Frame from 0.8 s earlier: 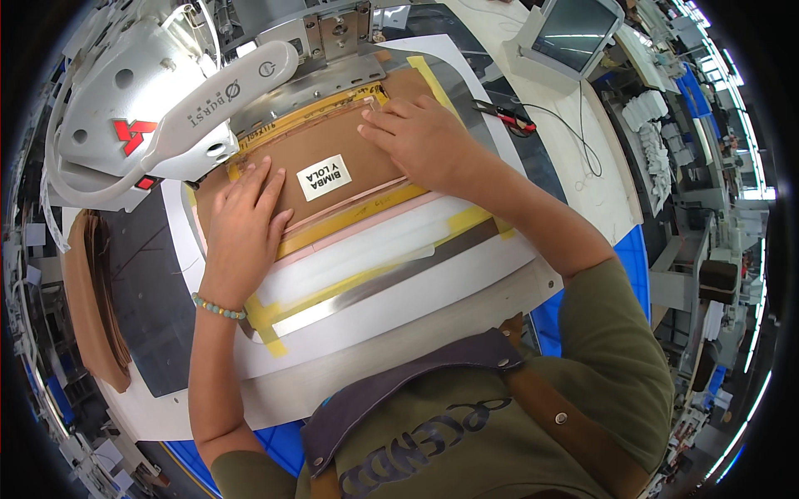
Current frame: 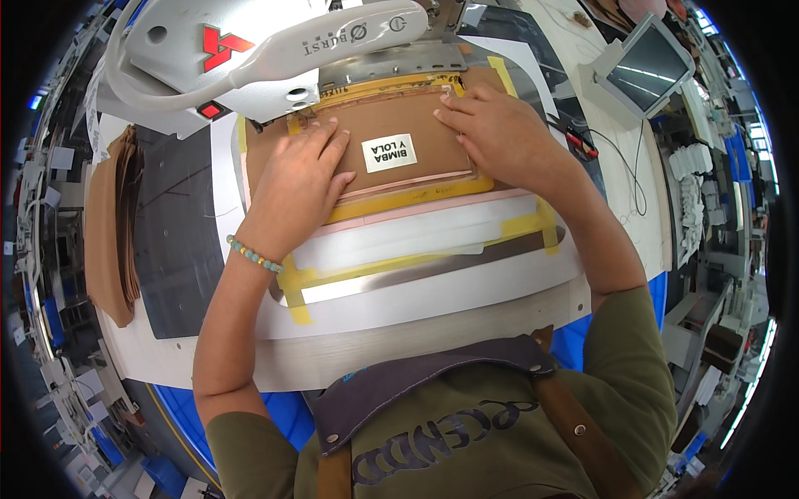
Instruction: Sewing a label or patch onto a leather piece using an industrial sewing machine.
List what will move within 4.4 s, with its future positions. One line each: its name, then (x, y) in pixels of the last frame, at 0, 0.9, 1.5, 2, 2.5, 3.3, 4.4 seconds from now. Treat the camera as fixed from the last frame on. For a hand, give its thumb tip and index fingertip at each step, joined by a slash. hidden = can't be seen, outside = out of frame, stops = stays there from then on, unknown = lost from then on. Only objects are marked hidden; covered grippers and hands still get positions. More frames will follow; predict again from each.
brown leather piece with label in yellow sewing template: (381, 146) (385, 144) (387, 142) (392, 139) (397, 143) (398, 143) (398, 136)
left hand: (343, 174)/(346, 134) (383, 162)/(384, 127) (411, 148)/(415, 120) (409, 150)/(416, 120) (415, 186)/(437, 155) (424, 210)/(446, 163) (407, 174)/(430, 153)
right hand: (464, 133)/(445, 111) (459, 136)/(452, 125) (459, 151)/(444, 123) (550, 158)/(540, 137) (565, 157)/(555, 142) (468, 132)/(454, 122) (480, 191)/(465, 179)

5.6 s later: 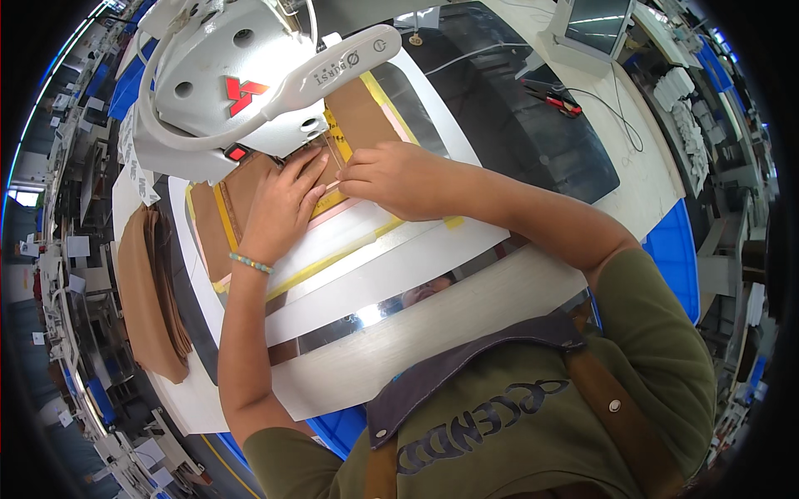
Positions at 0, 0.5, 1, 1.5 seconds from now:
brown leather piece with label in yellow sewing template: (290, 168) (284, 162) (286, 152) (265, 163)
left hand: (321, 188)/(326, 159) (311, 182)/(314, 157) (199, 214)/(192, 195) (201, 237)/(186, 220)
right hand: (368, 196)/(351, 193) (391, 182)/(368, 175) (436, 180)/(412, 170) (373, 141)/(372, 130)

